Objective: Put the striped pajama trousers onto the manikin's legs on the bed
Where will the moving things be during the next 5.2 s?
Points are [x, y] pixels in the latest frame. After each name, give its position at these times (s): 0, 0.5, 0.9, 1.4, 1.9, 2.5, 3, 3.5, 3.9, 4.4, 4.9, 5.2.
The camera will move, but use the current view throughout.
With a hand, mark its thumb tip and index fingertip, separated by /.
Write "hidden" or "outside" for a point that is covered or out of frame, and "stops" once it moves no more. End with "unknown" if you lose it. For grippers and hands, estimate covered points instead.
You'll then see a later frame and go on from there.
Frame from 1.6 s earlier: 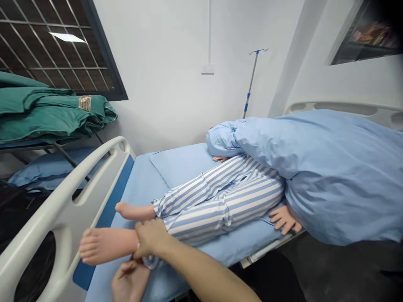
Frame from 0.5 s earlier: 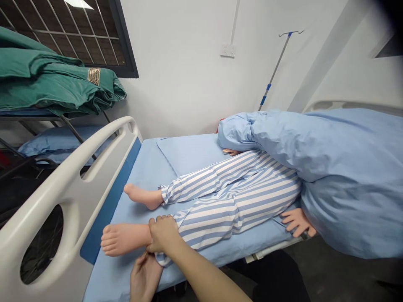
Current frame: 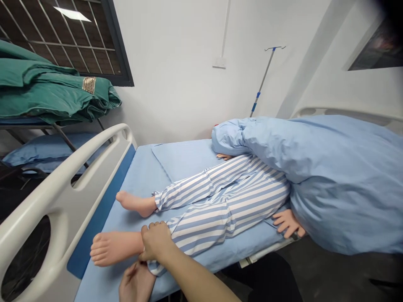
manikin's left leg in striped pajamas: [200, 229] [217, 187] [271, 136] [219, 176] [201, 222] [201, 223] [200, 223] [206, 218] [214, 188] [243, 150] [207, 207] [204, 224]
left hand: [139, 260]/[143, 247] [118, 236]/[134, 200] [235, 129]/[231, 59] [138, 188]/[142, 167] [141, 253]/[142, 250] [142, 254]/[143, 251] [142, 254]/[142, 252] [132, 256]/[136, 251] [124, 204]/[141, 172] [180, 137]/[184, 98] [127, 239]/[129, 230] [140, 252]/[140, 249]
right hand: [143, 256]/[146, 233] [140, 195]/[147, 173] [279, 5]/[215, 76] [136, 168]/[146, 154] [140, 246]/[145, 233] [142, 254]/[147, 231] [142, 252]/[147, 230] [136, 256]/[144, 228] [152, 169]/[154, 153] [211, 76]/[189, 90] [129, 236]/[139, 210] [142, 253]/[146, 228]

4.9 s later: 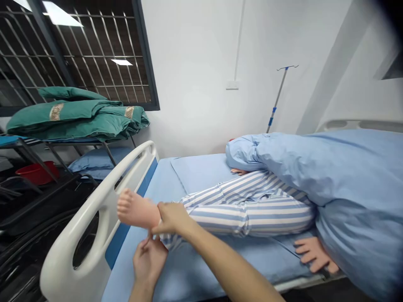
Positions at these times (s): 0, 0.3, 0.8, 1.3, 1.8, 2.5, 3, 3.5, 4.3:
manikin's left leg in striped pajamas: [217, 218] [215, 236] [214, 238] [215, 237] [217, 230] [232, 177] [221, 192] [217, 239] [217, 237]
left hand: [151, 236]/[152, 228] [158, 253]/[158, 249] [158, 255]/[158, 250] [155, 251]/[161, 245] [150, 251]/[156, 248] [193, 171]/[187, 145] [166, 196]/[167, 179] [161, 258]/[160, 253] [162, 259]/[160, 252]
right hand: [152, 233]/[160, 213] [159, 254]/[164, 232] [161, 251]/[164, 233] [159, 255]/[164, 233] [156, 252]/[162, 230] [198, 134]/[192, 133] [163, 186]/[167, 172] [159, 256]/[163, 234] [159, 257]/[164, 234]

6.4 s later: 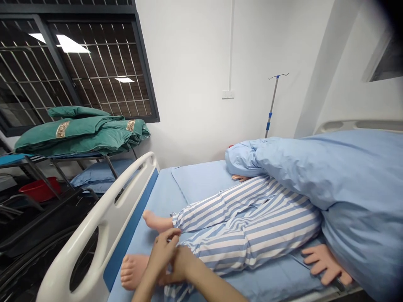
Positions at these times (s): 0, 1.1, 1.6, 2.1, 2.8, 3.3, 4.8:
manikin's right leg in striped pajamas: [212, 208] [211, 192] [212, 195] [215, 186] [221, 183] [216, 189] [211, 196]
left hand: [176, 236]/[180, 231] [178, 199]/[183, 191] [179, 206]/[184, 193] [192, 210]/[191, 197] [203, 212]/[201, 198] [188, 215]/[190, 201] [180, 206]/[185, 196]

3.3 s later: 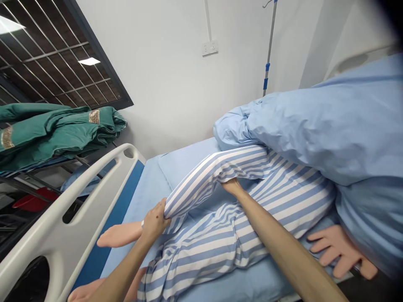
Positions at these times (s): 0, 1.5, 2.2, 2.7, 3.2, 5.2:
manikin's right leg in striped pajamas: [201, 176] [195, 186] [201, 177] [208, 166] [209, 165] [201, 198]
left hand: [166, 217]/[167, 198] [149, 210]/[156, 196] [172, 218]/[171, 203] [189, 207]/[184, 198] [193, 206]/[187, 195] [163, 232]/[166, 218]
right hand: [220, 179]/[217, 171] [218, 192]/[214, 184] [217, 176]/[215, 168] [223, 167]/[220, 158] [227, 171]/[223, 170] [218, 198]/[219, 189]

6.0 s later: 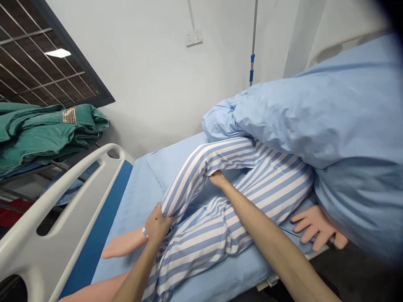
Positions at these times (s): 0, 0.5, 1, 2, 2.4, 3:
manikin's right leg in striped pajamas: [192, 170] [195, 159] [195, 159] [193, 192] [193, 192] [190, 186]
left hand: [169, 214]/[164, 206] [183, 201]/[175, 193] [181, 203]/[174, 192] [152, 228]/[155, 213] [152, 227]/[155, 214] [154, 223]/[156, 210]
right hand: [207, 173]/[202, 168] [211, 164]/[209, 157] [211, 165]/[213, 157] [212, 191]/[215, 182] [212, 192]/[215, 182] [208, 185]/[209, 178]

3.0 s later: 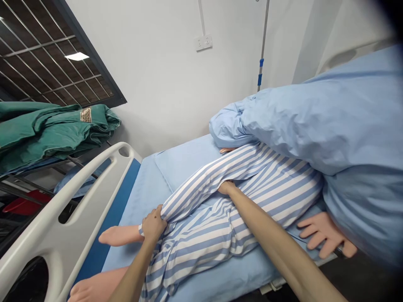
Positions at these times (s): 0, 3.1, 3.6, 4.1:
manikin's right leg in striped pajamas: [196, 186] [194, 190] [189, 182] [190, 185]
left hand: [161, 220]/[164, 208] [152, 223]/[159, 207] [159, 216]/[159, 200] [152, 210]/[155, 198]

